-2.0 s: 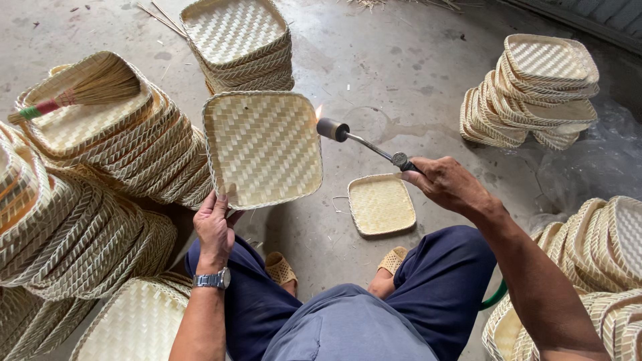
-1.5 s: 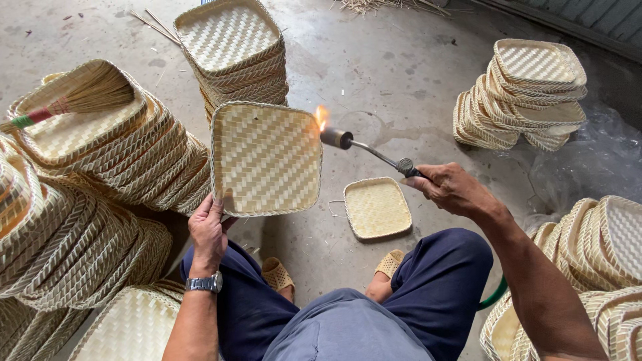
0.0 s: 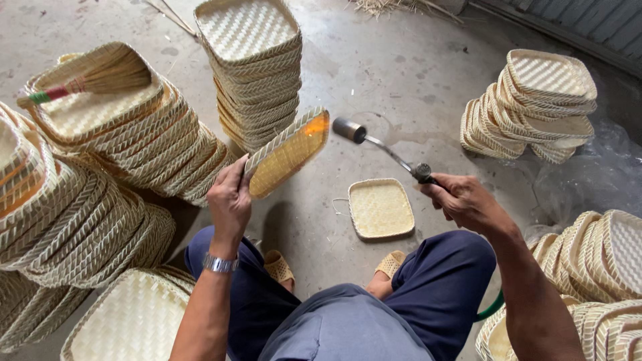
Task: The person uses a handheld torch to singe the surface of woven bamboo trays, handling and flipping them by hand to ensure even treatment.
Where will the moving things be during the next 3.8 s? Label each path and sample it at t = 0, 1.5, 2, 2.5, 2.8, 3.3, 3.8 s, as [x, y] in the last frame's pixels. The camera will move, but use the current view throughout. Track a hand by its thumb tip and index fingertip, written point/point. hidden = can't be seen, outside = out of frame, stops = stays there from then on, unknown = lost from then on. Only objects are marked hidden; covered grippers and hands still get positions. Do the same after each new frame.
handheld gas torch: [387, 151] [397, 174] [355, 129] [350, 119] [381, 95] [405, 131] [370, 171]
square woven bamboo tray: [287, 154] [297, 167] [305, 199] [333, 189] [334, 159] [264, 133] [245, 127]
left hand: [250, 173]/[245, 159] [245, 178]/[245, 169] [267, 167]/[262, 153] [275, 159]/[250, 136] [312, 229]/[318, 220] [268, 200]/[267, 192] [242, 191]/[239, 183]
right hand: [425, 187]/[419, 187] [422, 199]/[431, 215] [385, 184]/[402, 175] [373, 170]/[387, 164] [392, 150]/[405, 153] [432, 174]/[428, 178] [400, 207]/[400, 207]

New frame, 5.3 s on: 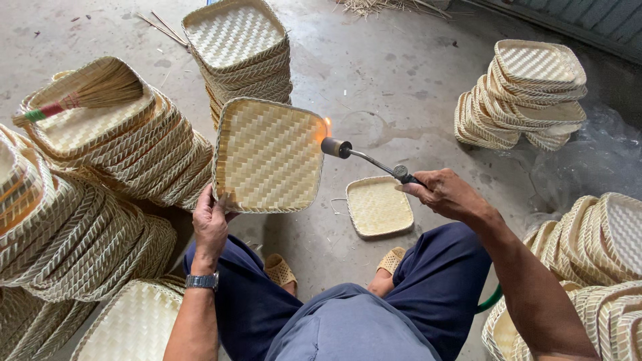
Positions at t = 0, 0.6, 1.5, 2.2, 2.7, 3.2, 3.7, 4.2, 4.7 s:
handheld gas torch: [373, 162] [378, 155] [348, 154] [355, 187] [383, 153] [374, 123] [367, 157] [389, 119] [368, 117]
square woven bamboo tray: [270, 155] [278, 168] [301, 181] [294, 144] [284, 150] [307, 179] [295, 185] [307, 188] [336, 199]
left hand: [224, 196]/[221, 179] [225, 203]/[226, 182] [255, 201]/[255, 185] [257, 187]/[255, 172] [237, 186]/[239, 171] [247, 187]/[250, 177] [242, 172]/[245, 169] [250, 169]/[253, 164] [280, 170]/[284, 164]
right hand: [405, 185]/[411, 192] [406, 178]/[421, 197] [383, 178]/[395, 195] [389, 210]/[395, 212] [415, 180]/[422, 196] [404, 159]/[404, 167] [407, 191]/[409, 193] [411, 176]/[421, 180] [377, 177]/[388, 175]

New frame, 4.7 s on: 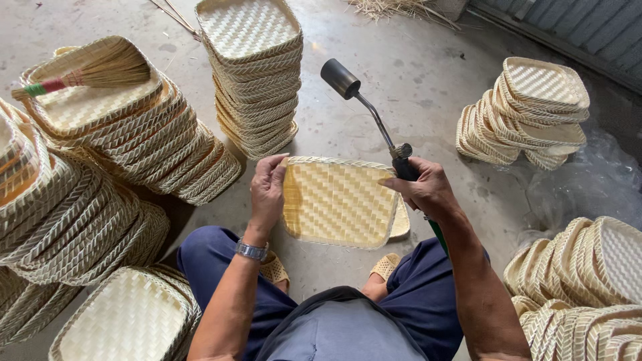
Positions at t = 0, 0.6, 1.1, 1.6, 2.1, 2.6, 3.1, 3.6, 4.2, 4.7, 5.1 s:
handheld gas torch: [379, 121] [391, 124] [357, 144] [365, 188] [336, 185] [368, 161] [366, 155] [370, 146] [371, 189] [376, 178] [366, 145]
square woven bamboo tray: [339, 202] [363, 209] [358, 211] [296, 177] [276, 173] [272, 172] [269, 165] [257, 152] [243, 138] [245, 144] [258, 154]
left hand: [285, 167]/[288, 161] [320, 187]/[299, 164] [352, 175]/[345, 176] [284, 186]/[290, 180] [248, 183]/[257, 181] [223, 186]/[230, 185] [209, 187]/[217, 186] [203, 184]/[216, 174] [193, 178]/[209, 166] [189, 179]/[205, 165] [200, 183]/[214, 174]
right hand: [383, 183]/[394, 182] [396, 183]/[407, 181] [375, 202]/[383, 193] [399, 219]/[395, 223] [380, 212]/[375, 215] [394, 194]/[401, 211] [399, 191]/[396, 198] [409, 183]/[412, 195] [412, 220]/[406, 225] [418, 208]/[412, 214] [406, 182]/[412, 200]

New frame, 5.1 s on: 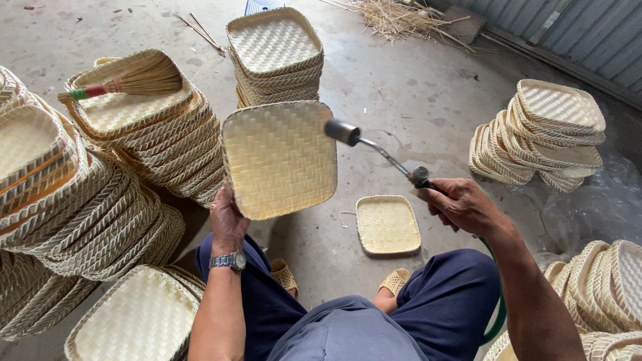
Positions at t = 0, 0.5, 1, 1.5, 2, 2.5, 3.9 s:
handheld gas torch: [385, 154] [370, 153] [348, 180] [361, 196] [398, 163] [357, 138] [414, 193]
square woven bamboo tray: [279, 159] [301, 171] [298, 155] [269, 149] [301, 170] [345, 209] [321, 184]
left hand: [224, 185]/[237, 177] [250, 185]/[259, 185] [264, 176]/[270, 170] [233, 179]/[241, 167] [241, 181]/[254, 174] [329, 192]/[325, 196] [273, 189]/[282, 189]
right hand: [424, 192]/[428, 210] [403, 187]/[411, 203] [386, 207]/[389, 207] [402, 222]/[407, 224] [435, 201]/[431, 208] [384, 195]/[395, 181] [440, 231]/[443, 247]

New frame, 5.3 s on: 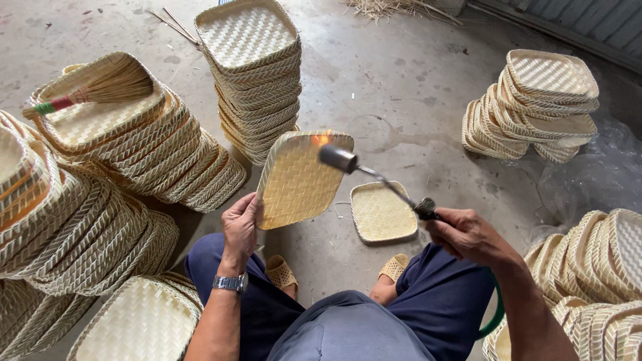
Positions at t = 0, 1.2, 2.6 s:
handheld gas torch: [387, 185] [387, 162] [404, 129]
square woven bamboo tray: [303, 179] [289, 159] [369, 197]
left hand: [256, 199]/[261, 192] [242, 182]/[248, 175] [340, 226]/[331, 199]
right hand: [428, 222]/[426, 233] [424, 202]/[425, 217] [419, 190]/[428, 190]

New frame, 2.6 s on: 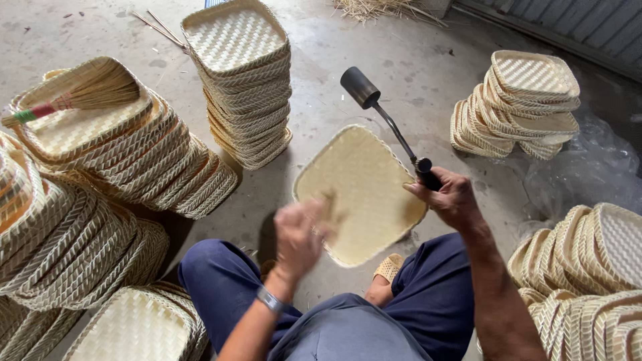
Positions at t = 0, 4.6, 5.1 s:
handheld gas torch: [393, 127] [432, 106] [450, 110]
square woven bamboo tray: [360, 196] [99, 357] hidden
left hand: [331, 225]/[322, 198] outside [345, 218]/[338, 210]
right hand: [409, 187]/[418, 188] [459, 166]/[466, 171] [454, 147]/[465, 152]

